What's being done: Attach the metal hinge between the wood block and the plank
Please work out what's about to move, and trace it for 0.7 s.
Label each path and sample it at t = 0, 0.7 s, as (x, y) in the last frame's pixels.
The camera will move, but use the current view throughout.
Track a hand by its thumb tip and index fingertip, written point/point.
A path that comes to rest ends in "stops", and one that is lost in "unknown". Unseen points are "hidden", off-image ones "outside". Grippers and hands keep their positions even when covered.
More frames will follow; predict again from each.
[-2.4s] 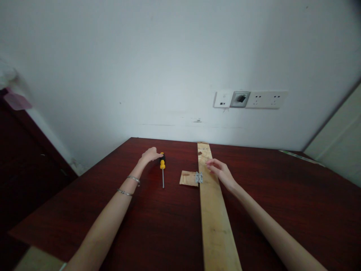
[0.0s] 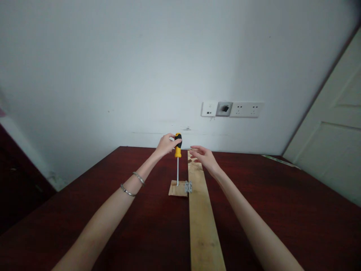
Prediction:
yellow and black screwdriver: (178, 152) (197, 143)
left hand: (180, 140)/(177, 139) (200, 135)/(194, 130)
right hand: (189, 151)/(190, 148) (196, 143)/(198, 138)

